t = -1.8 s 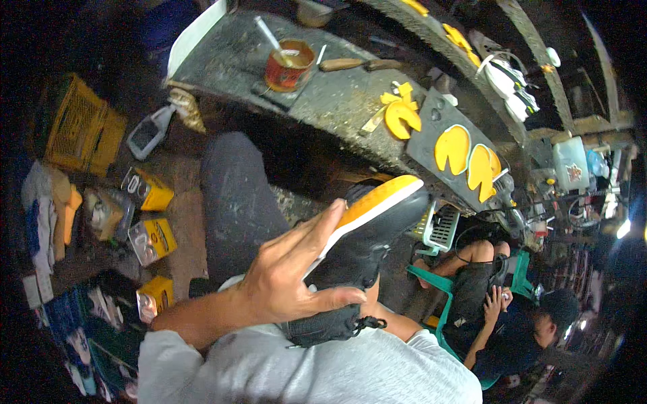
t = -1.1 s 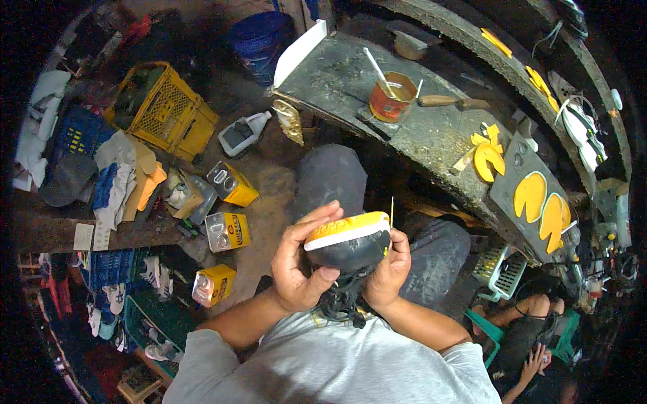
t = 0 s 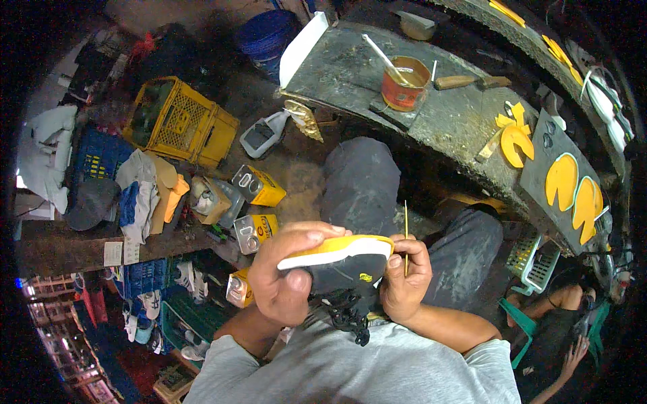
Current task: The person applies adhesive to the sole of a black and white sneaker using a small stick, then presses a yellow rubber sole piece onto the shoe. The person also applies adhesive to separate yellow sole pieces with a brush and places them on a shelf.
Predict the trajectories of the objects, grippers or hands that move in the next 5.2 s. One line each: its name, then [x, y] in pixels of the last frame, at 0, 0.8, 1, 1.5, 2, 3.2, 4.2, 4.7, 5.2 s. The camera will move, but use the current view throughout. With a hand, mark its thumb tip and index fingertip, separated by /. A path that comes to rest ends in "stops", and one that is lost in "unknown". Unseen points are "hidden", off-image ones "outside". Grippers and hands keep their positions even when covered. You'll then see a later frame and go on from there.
black and white sneaker with yellow sole: [339, 271] [382, 256] [380, 256] [361, 266] [376, 265] [374, 273] [341, 253] [308, 254] [309, 255]
thin wooden glue stick: [406, 237] [419, 212] [419, 213] [451, 219] [475, 324] [445, 311] [455, 201] [351, 206] [348, 210]
left hand: [300, 277]/[316, 229] [389, 273]/[386, 220] [384, 272]/[385, 225] [371, 266]/[373, 226] [389, 277]/[392, 234] [397, 282]/[399, 243] [292, 225]/[301, 185] [218, 199]/[241, 173] [226, 204]/[247, 177]
right hand: [390, 258]/[391, 247] [415, 242]/[411, 235] [415, 244]/[411, 235] [423, 237]/[448, 196] [495, 354]/[471, 288] [434, 312]/[424, 287] [435, 213]/[430, 193] [348, 237]/[340, 227] [347, 242]/[341, 230]

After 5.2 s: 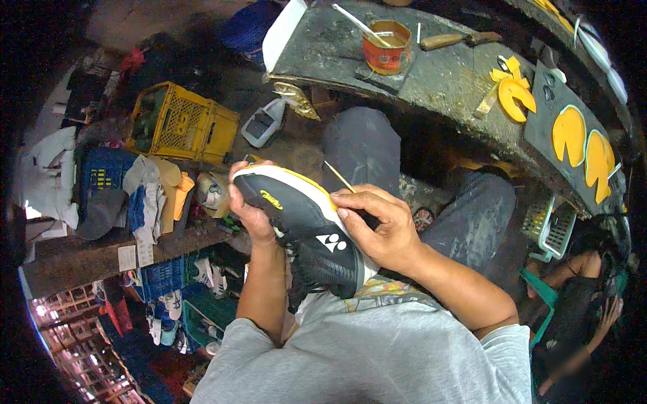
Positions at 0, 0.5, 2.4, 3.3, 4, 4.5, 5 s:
black and white sneaker with yellow sole: [308, 230] [363, 208] [419, 276] [414, 270] [412, 270] [417, 267] [410, 260]
thin wooden glue stick: [342, 179] [438, 132] [498, 163] [479, 160] [490, 155] [501, 155] [495, 153]
left hand: [222, 189]/[242, 161] [328, 129]/[344, 112] [474, 206]/[483, 176] [417, 220]/[436, 183] [424, 234]/[449, 186] [428, 240]/[470, 175] [412, 241]/[466, 173]
right hand: [345, 212]/[337, 200] [363, 217]/[410, 125] [488, 200]/[487, 179] [479, 189]/[473, 174] [487, 195]/[486, 173] [494, 202]/[495, 174] [481, 199]/[480, 174]

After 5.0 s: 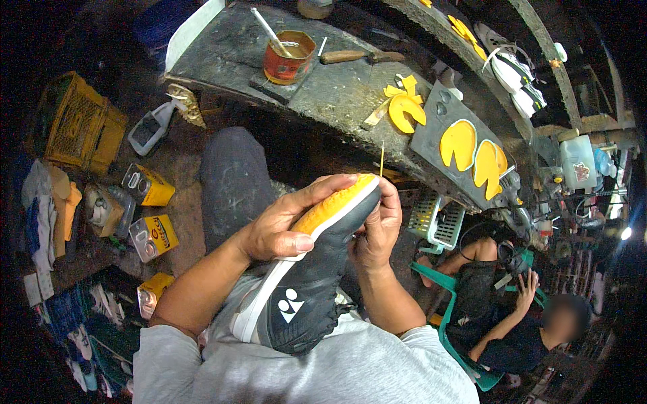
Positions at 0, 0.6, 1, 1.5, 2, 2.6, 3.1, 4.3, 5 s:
black and white sneaker with yellow sole: [303, 268] [295, 278] [297, 278] [297, 279] [297, 281] [295, 281] [297, 275] [300, 267] [313, 270]
thin wooden glue stick: [382, 162] [397, 263] [365, 250] [349, 262] [350, 257] [354, 245] [373, 221] [401, 183] [413, 175]
left hand: [304, 249]/[353, 180] [320, 229]/[342, 181] [319, 236]/[339, 183] [323, 236]/[342, 183] [321, 238]/[341, 186] [319, 239]/[341, 187] [321, 240]/[343, 188] [296, 250]/[332, 185] [279, 276]/[335, 191]
right hand: [368, 204]/[367, 181] [401, 279]/[369, 252] [358, 245]/[345, 245] [324, 270]/[330, 261] [331, 255]/[332, 253] [330, 250]/[336, 243] [351, 224]/[356, 220] [396, 175]/[381, 182] [432, 160]/[397, 171]

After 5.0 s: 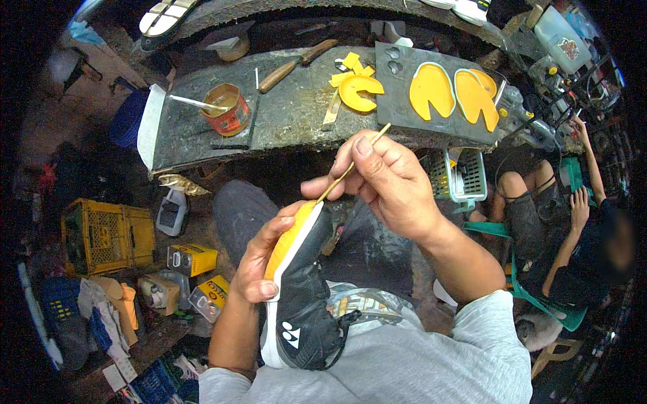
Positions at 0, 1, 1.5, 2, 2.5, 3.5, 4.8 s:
black and white sneaker with yellow sole: [298, 291] [283, 290] [289, 291] [283, 289] [280, 291] [281, 291] [285, 288]
thin wooden glue stick: [353, 165] [363, 168] [297, 177] [308, 174] [359, 176] [322, 188] [328, 158]
left hand: [273, 304]/[290, 215] [258, 291]/[280, 207] [261, 300]/[272, 201] [259, 293]/[281, 199] [251, 293]/[275, 203] [257, 293]/[275, 200] [260, 296]/[280, 202]
right hand: [363, 139]/[337, 169] [365, 162]/[335, 173] [294, 209]/[281, 195] [292, 210]/[288, 197] [384, 161]/[331, 157] [310, 189]/[299, 201] [326, 141]/[316, 163]

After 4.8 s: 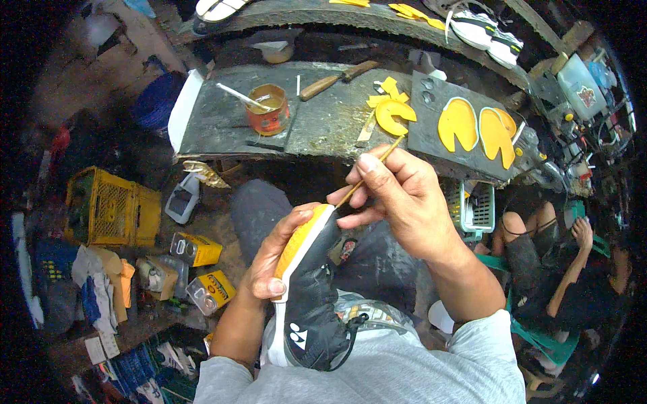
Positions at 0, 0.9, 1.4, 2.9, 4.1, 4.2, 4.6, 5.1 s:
black and white sneaker with yellow sole: [305, 290] [266, 180] [269, 181] [288, 183] outside stops
yellow sole piece with white rim: hidden outside outside outside [144, 199] [135, 202] [138, 155] [206, 114]
yellow sole piece with white rim: hidden hidden hidden hidden outside outside outside [375, 46]
left hand: [279, 294]/[312, 208] [158, 198]/[127, 169] [164, 159]/[143, 146] [201, 162]/[218, 130] [140, 209]/[167, 179] [136, 209]/[162, 179] [129, 160]/[153, 134] [193, 99]/[186, 96]
right hand: [370, 157]/[354, 176] [324, 273]/[309, 192] [327, 237]/[286, 215] [386, 253]/[374, 167] unknown

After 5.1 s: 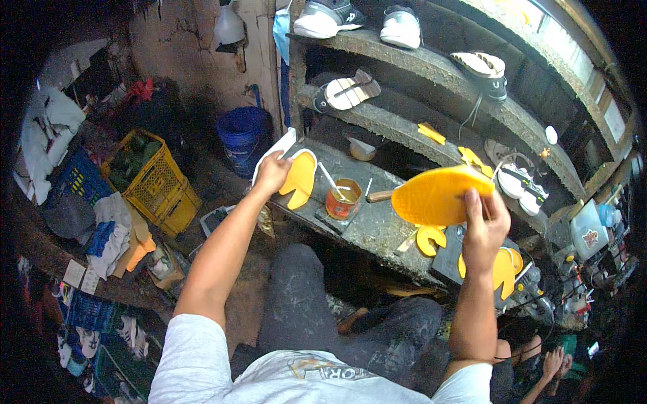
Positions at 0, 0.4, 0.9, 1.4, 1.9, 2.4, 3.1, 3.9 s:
thin wooden glue stick: hidden hidden hidden [352, 267] [408, 304] [398, 285] [394, 269] [392, 283]
black and white sneaker: [328, 18] [333, 14] [288, 144] [324, 314] [316, 305] [338, 315] [337, 328] [339, 342]
yellow sole piece with white rim: [441, 196] [432, 257] [448, 236] [360, 298] [342, 288] [369, 294] [369, 294] [375, 306]
left hand: [289, 156]/[283, 148] [338, 17]/outside [230, 197]/[255, 179] [277, 344]/[269, 265] [332, 298]/[329, 263] [341, 278]/[358, 264] [356, 263]/[372, 262] [368, 291]/[361, 280]
right hand: [472, 193]/[471, 186] [456, 257]/[459, 249] [488, 249]/[483, 227] [364, 279]/[356, 271] [368, 327]/[395, 300] [357, 309]/[386, 283] [362, 292]/[388, 263] [368, 307]/[389, 275]

